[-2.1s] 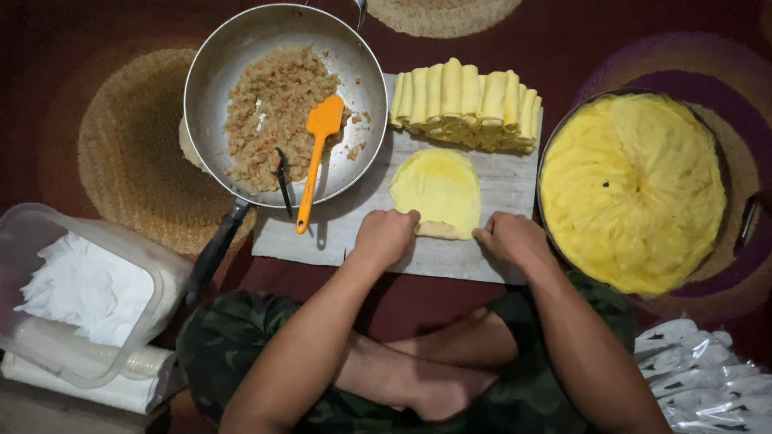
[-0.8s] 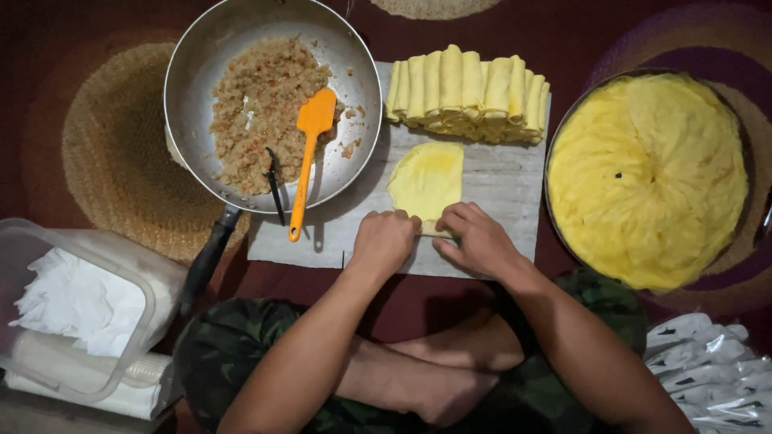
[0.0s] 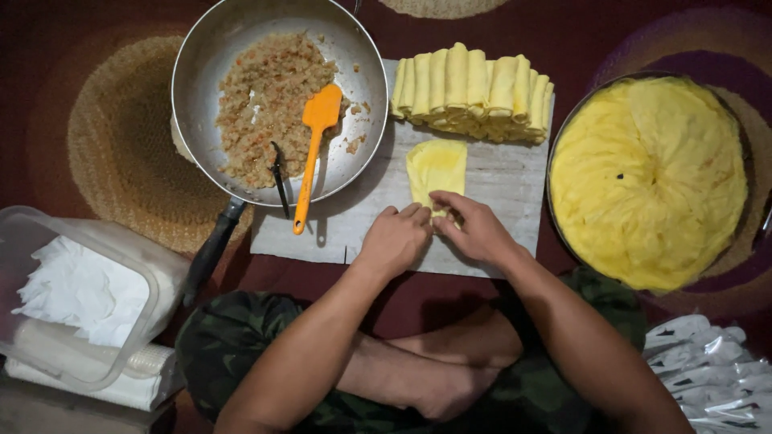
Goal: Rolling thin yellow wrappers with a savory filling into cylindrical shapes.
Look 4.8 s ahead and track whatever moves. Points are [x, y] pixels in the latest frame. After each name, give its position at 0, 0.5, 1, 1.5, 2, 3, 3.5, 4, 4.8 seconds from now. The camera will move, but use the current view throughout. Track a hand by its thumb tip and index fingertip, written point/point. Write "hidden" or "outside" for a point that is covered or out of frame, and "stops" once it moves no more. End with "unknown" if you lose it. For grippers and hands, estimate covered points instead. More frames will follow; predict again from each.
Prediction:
left hand: [420, 227]/[422, 231] [419, 229]/[421, 233] [416, 229]/[419, 236] [417, 232]/[419, 236] [418, 231]/[422, 232] [427, 224]/[427, 214] [414, 232]/[402, 217] [429, 220]/[428, 215] [435, 213]/[431, 203]
right hand: [438, 222]/[432, 197] [438, 223]/[431, 198] [441, 220]/[440, 200] [428, 187]/[432, 181] [443, 190]/[449, 178] [453, 231]/[456, 218] [462, 240]/[477, 215] [452, 234]/[458, 215] [451, 230]/[458, 207]

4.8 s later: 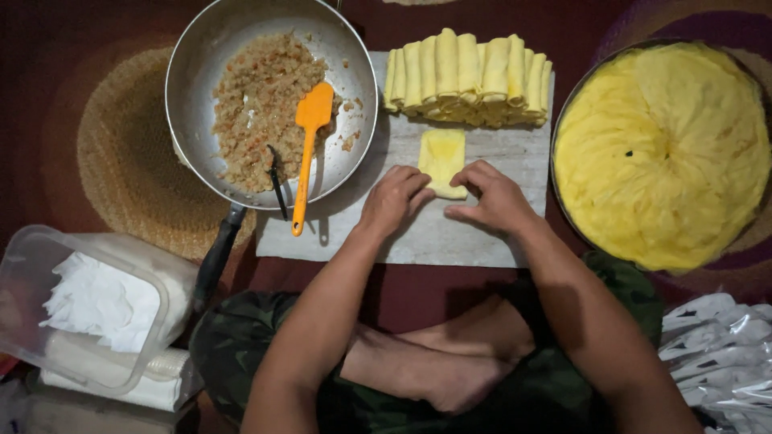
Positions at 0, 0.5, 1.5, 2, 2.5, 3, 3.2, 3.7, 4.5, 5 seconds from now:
thin yellow wrapper: [443, 168] [448, 164] [447, 155] [450, 154] [442, 202] [436, 214] stops
left hand: [432, 193]/[429, 183] [436, 188]/[437, 174] [437, 162]/[434, 143] [436, 170]/[442, 149] [425, 217]/[424, 208] [424, 227]/[428, 207] [424, 230]/[426, 209] [423, 228]/[427, 207] [426, 228]/[422, 193] [425, 229]/[425, 200]
right hand: [450, 210]/[457, 186] [462, 174]/[464, 162] [445, 174]/[452, 153] [453, 166]/[456, 144] [449, 219]/[447, 183] [450, 231]/[437, 188] stops

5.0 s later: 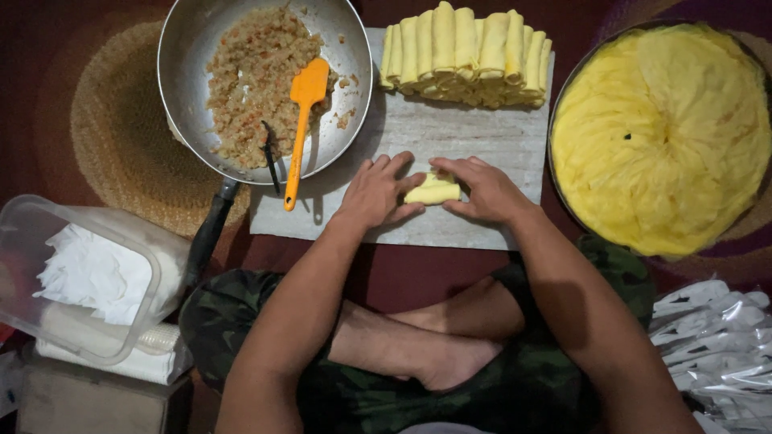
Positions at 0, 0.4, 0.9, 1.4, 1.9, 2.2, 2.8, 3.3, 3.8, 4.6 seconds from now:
thin yellow wrapper: [434, 189] [433, 187] [433, 185] [432, 182] [434, 173] [439, 172] [466, 200] [480, 154] [477, 144] [439, 150]
left hand: [422, 207]/[423, 179] [423, 207]/[421, 169] [422, 199]/[420, 170] [428, 201]/[427, 168] [430, 188]/[428, 160] [425, 185]/[427, 167] [434, 218]/[415, 183] [411, 206]/[401, 181] [417, 228]/[407, 204] [339, 192]/[339, 166]
right hand: [445, 208]/[433, 161] [444, 207]/[435, 159] [444, 206]/[442, 153] [450, 180]/[449, 148] [435, 192]/[435, 159] [435, 186]/[433, 151] [443, 212]/[442, 209] [464, 152]/[460, 145] [455, 143]/[459, 140] [444, 153]/[438, 140]

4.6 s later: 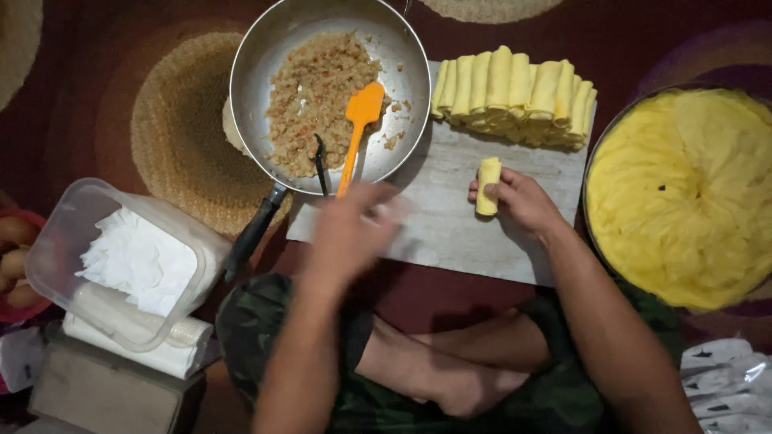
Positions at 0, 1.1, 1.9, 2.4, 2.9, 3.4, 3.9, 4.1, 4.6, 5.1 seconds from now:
thin yellow wrapper: [489, 187] [583, 169] [565, 159] stops
thin yellow wrapper: hidden hidden hidden outside [742, 122] [754, 122] [744, 126] [748, 123] outside [771, 112]
left hand: [393, 217]/[395, 192] [348, 175]/[346, 175] [371, 176]/[363, 174] [466, 232]/[462, 225] [456, 225]/[454, 215] [449, 223]/[443, 214] [446, 222]/[440, 210] [444, 221]/[438, 210] [426, 219]/[419, 209] [424, 215]/[417, 203]
right hand: [488, 189]/[482, 176] [575, 176]/[593, 166] [643, 187]/[667, 169] [736, 165]/[733, 162] [709, 151]/[704, 156] [749, 147]/[736, 147] [723, 176]/[717, 173] [733, 168]/[733, 168] outside/[763, 136] [761, 137]/[754, 132]

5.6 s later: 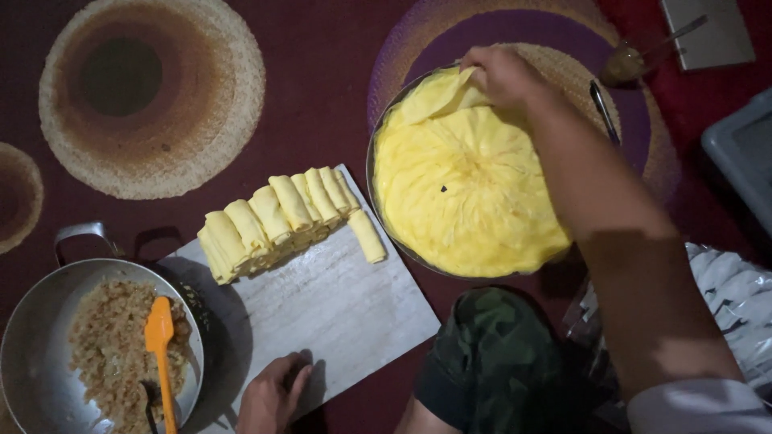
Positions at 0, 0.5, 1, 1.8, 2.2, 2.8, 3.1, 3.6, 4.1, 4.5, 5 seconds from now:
thin yellow wrapper: [443, 94] [452, 63] [453, 95] [354, 339] [356, 336] [313, 298] [327, 294] [335, 293] [342, 283] stops
black plastic spoon: [148, 406] [148, 406] [148, 406] [148, 406] [148, 406] [148, 406] [148, 406] [148, 406] [148, 406] [148, 406] [118, 377]
left hand: [306, 374]/[303, 365] [309, 377]/[307, 365] [314, 379]/[308, 365] [302, 396]/[298, 393] [313, 404]/[298, 379] [224, 385]/[225, 375] [294, 383]/[297, 376] [301, 388]/[300, 360] [316, 403]/[307, 370] [328, 420]/[317, 409] [336, 385]/[328, 379]
right hand: [474, 72]/[463, 75] [461, 40]/[453, 34] [432, 63]/[403, 58] [315, 394]/[312, 382] [318, 367]/[319, 370] [295, 342]/[279, 334] [328, 359]/[324, 353] [354, 368]/[343, 348] [328, 349]/[312, 341] [143, 423]/[145, 409] [134, 383]/[138, 363]

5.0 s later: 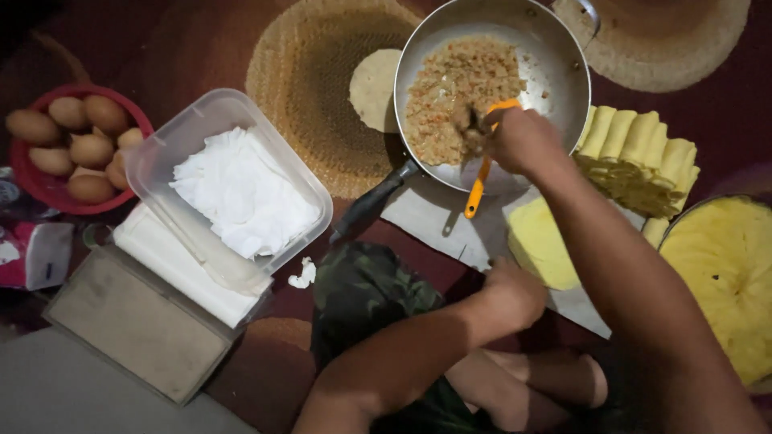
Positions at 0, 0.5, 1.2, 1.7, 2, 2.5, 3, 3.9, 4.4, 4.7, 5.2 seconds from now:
black plastic spoon: [474, 121] [446, 136] [459, 136] [613, 226] [593, 280] [594, 288] [595, 287] [610, 296] [605, 255] [511, 167] [447, 176]
left hand: [530, 303]/[521, 291] [543, 290]/[551, 283] [535, 319]/[531, 290] [517, 281]/[512, 277] [546, 268]/[560, 249] [544, 292]/[573, 277] [552, 297]/[579, 281] [553, 282]/[554, 270] [561, 282]/[561, 270] [548, 276]/[550, 247] [561, 262]/[560, 238]
right hand: [488, 142]/[488, 130] [464, 152]/[455, 141] [468, 145]/[460, 129] [620, 250]/[621, 221] [610, 308]/[607, 289] [618, 315]/[608, 297] [615, 316]/[610, 299] [638, 327]/[631, 310] [620, 290]/[622, 274] [523, 197]/[525, 180] [453, 191]/[451, 182]

